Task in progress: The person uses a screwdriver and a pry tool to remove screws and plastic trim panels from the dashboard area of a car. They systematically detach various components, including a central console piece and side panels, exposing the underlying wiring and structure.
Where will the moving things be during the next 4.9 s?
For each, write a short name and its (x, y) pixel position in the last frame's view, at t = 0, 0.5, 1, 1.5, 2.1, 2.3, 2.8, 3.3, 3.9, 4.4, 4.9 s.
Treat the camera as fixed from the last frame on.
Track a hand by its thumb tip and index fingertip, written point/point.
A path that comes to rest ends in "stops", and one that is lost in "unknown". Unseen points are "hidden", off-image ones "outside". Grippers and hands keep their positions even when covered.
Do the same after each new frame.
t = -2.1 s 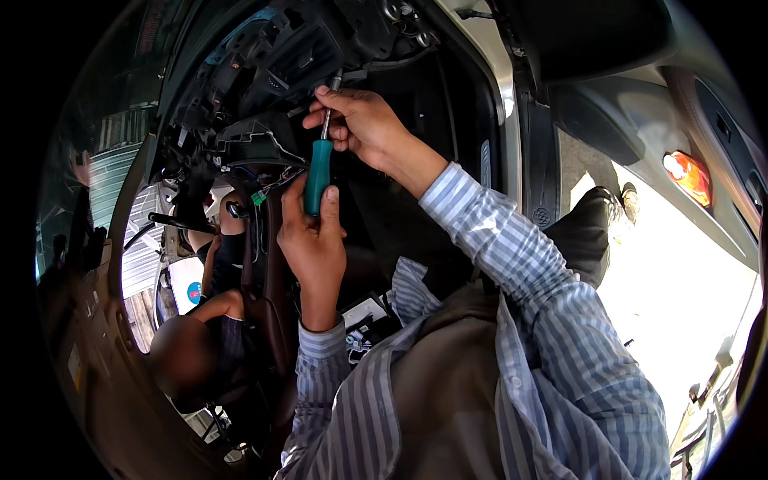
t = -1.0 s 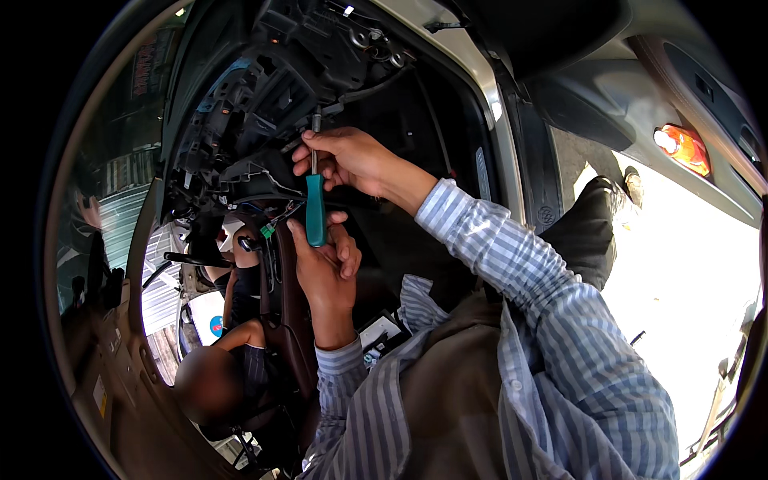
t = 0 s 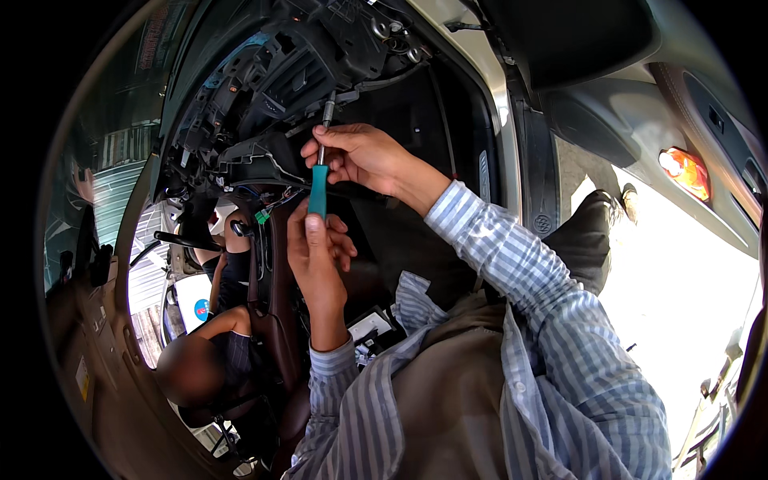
teal-handled socket screwdriver: (320, 172) (314, 172) (317, 173) (318, 172) (339, 174) (345, 172) (340, 176) (320, 180) (319, 180) (321, 179) (324, 175)
left hand: (291, 213)/(326, 200) (307, 216)/(312, 211) (304, 218)/(313, 207) (283, 217)/(340, 204) (291, 150)/(320, 132) (305, 120)/(322, 102) (317, 152)/(323, 140) (302, 189)/(334, 180) (306, 187)/(337, 179) stops
right hand: (318, 125)/(306, 150) (314, 127)/(306, 147) (315, 121)/(315, 148) (317, 133)/(315, 158) (323, 129)/(335, 150) (325, 126)/(336, 147) (326, 120)/(337, 140) (324, 137)/(339, 103) (327, 129)/(344, 96) stops

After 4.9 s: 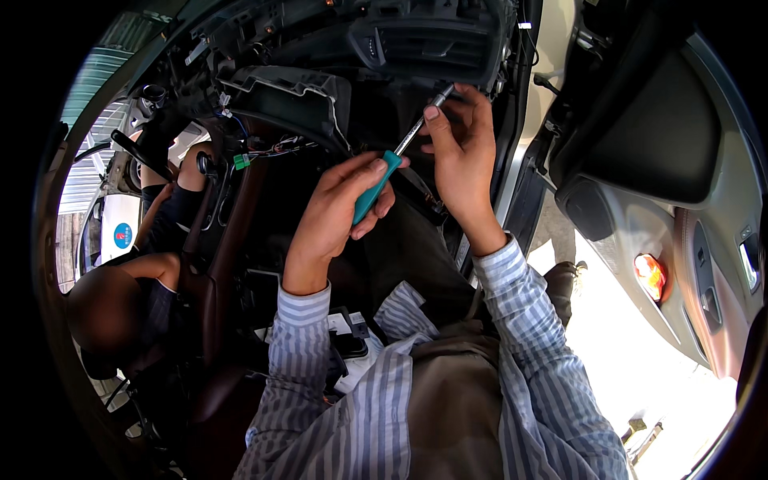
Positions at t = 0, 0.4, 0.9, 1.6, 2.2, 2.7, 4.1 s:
teal-handled socket screwdriver: (392, 158) (386, 152) (380, 144) (380, 157) (372, 204) (391, 135) (357, 143)
left hand: (377, 159)/(405, 163) (373, 152)/(396, 157) (374, 150)/(381, 147) (359, 150)/(396, 163) (359, 220)/(370, 204) (379, 153)/(373, 142) (346, 135)/(365, 172)
right hand: (430, 111)/(456, 89) (434, 110)/(455, 90) (438, 105)/(452, 88) (445, 105)/(450, 91) (424, 121)/(409, 118) (413, 73)/(398, 86) (374, 89)/(367, 117)

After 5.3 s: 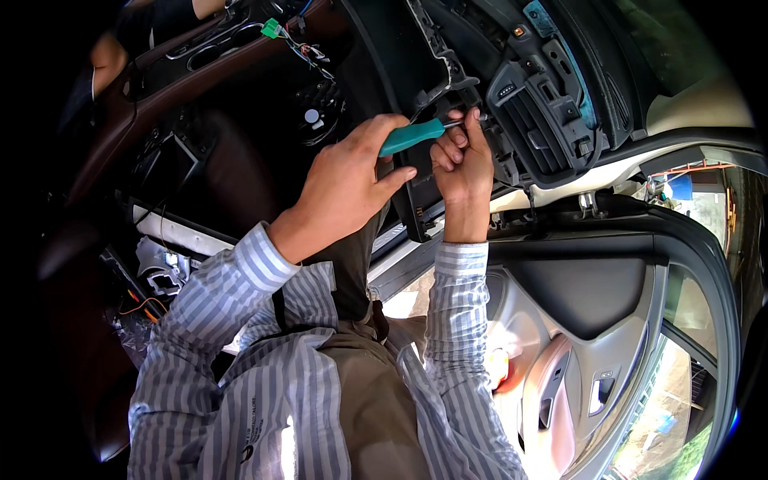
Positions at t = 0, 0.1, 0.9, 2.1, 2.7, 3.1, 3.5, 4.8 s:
teal-handled socket screwdriver: (434, 127) (431, 134) (423, 139) (429, 146) (433, 144) (433, 142) (433, 145) (415, 146)
left hand: (418, 160)/(392, 148) (414, 156)/(392, 157) (407, 155)/(382, 160) (391, 144)/(395, 178) (409, 165)/(391, 169) (412, 175)/(388, 161) (407, 165)/(395, 163) (403, 160)/(391, 166)

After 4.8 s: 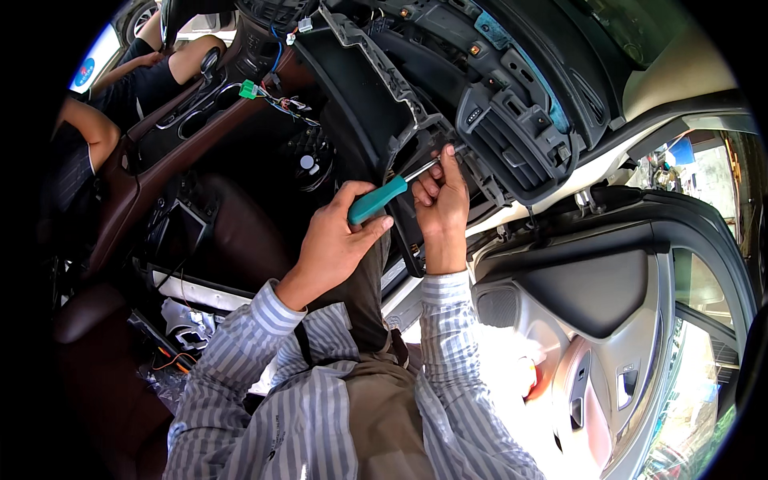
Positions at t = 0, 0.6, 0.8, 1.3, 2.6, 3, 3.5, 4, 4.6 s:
teal-handled socket screwdriver: (400, 184) (400, 189) (395, 188) (337, 224) (269, 217) (269, 225) (402, 298) (420, 285) hidden
left hand: (386, 203)/(379, 208) (374, 191)/(384, 225) (368, 186)/(380, 227) (303, 224)/(317, 260) (271, 233)/(276, 237) (266, 243)/(268, 245) (391, 319)/(389, 299) (493, 249)/(488, 199) (500, 99)/(481, 69)
right hand: (453, 150)/(436, 149) (462, 154)/(443, 146) (461, 151)/(449, 141) (430, 174)/(419, 172) (336, 210)/(330, 215) (331, 236)/(331, 221) (419, 333)/(411, 308) (413, 298)/(414, 295) (358, 254)/(360, 257)

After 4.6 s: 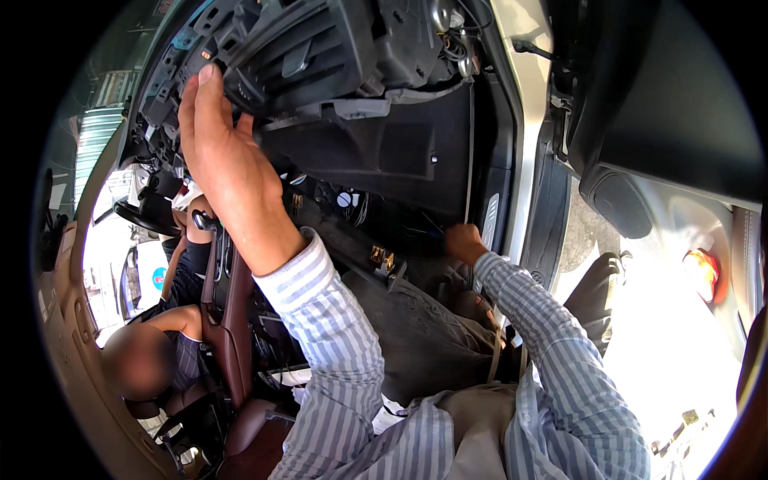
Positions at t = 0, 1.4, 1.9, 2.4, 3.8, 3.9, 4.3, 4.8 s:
blue-handled metal pry tool: hidden (486, 43) outside outside hidden hidden (609, 250) (453, 203)
dark gray plastic air vent assembly: (294, 54) (286, 59) (287, 62) (283, 61) (680, 152) (677, 189) (401, 206) (101, 145)
left hand: (208, 70)/(208, 64) (235, 107)/(230, 91) (259, 102)/(250, 91) (234, 124)/(237, 102) (565, 450)/(519, 437) (527, 470)/(417, 470) (304, 360)/(273, 235) (85, 226)/(92, 185)
right hand: (448, 241)/(453, 241) (460, 108)/(476, 85) (361, 31)/(397, 8) (372, 18)/(402, 1) (610, 168)/(621, 133) (612, 192)/(628, 157) (502, 286)/(545, 227) (439, 259)/(441, 233)

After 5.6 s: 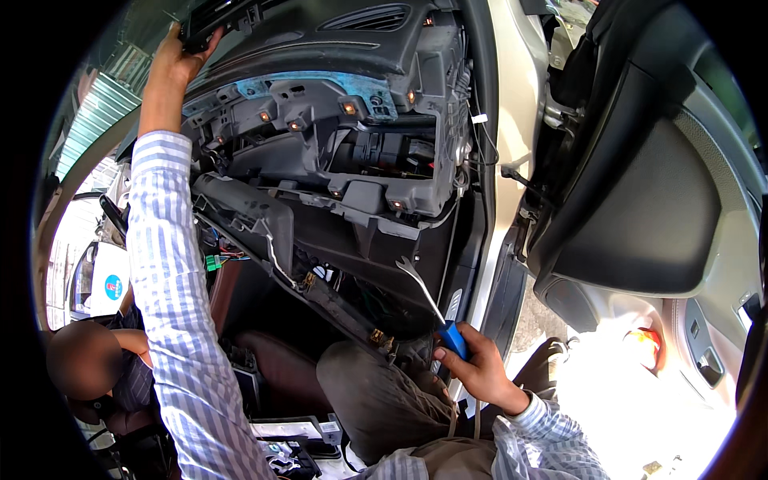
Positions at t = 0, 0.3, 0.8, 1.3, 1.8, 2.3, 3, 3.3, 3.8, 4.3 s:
blue-handled metal pry tool: (443, 320) (474, 320) (533, 265) (518, 250) (518, 266) (504, 270) (517, 271) (512, 276) (507, 269) (501, 248)
dark gray plastic air vent assembly: (222, 18) (242, 15) (241, 30) hidden hidden hidden hidden hidden hidden hidden
left hand: (179, 25)/(199, 23) (189, 28)/(197, 34) (261, 282)/(269, 246) (479, 372)/(501, 359) (491, 405)/(517, 395) (383, 462)/(399, 460) (311, 398)/(314, 381) (321, 409)/(331, 408) (320, 380)/(343, 378) (385, 281)/(380, 229)
right hand: (438, 352)/(443, 343) (460, 347)/(469, 343) (502, 280)/(505, 267) (493, 272)/(491, 261) (497, 283)/(494, 275) (485, 289)/(483, 280) (492, 287)/(490, 279) (491, 292)/(487, 284) (488, 286)/(485, 276) (464, 264)/(467, 241)

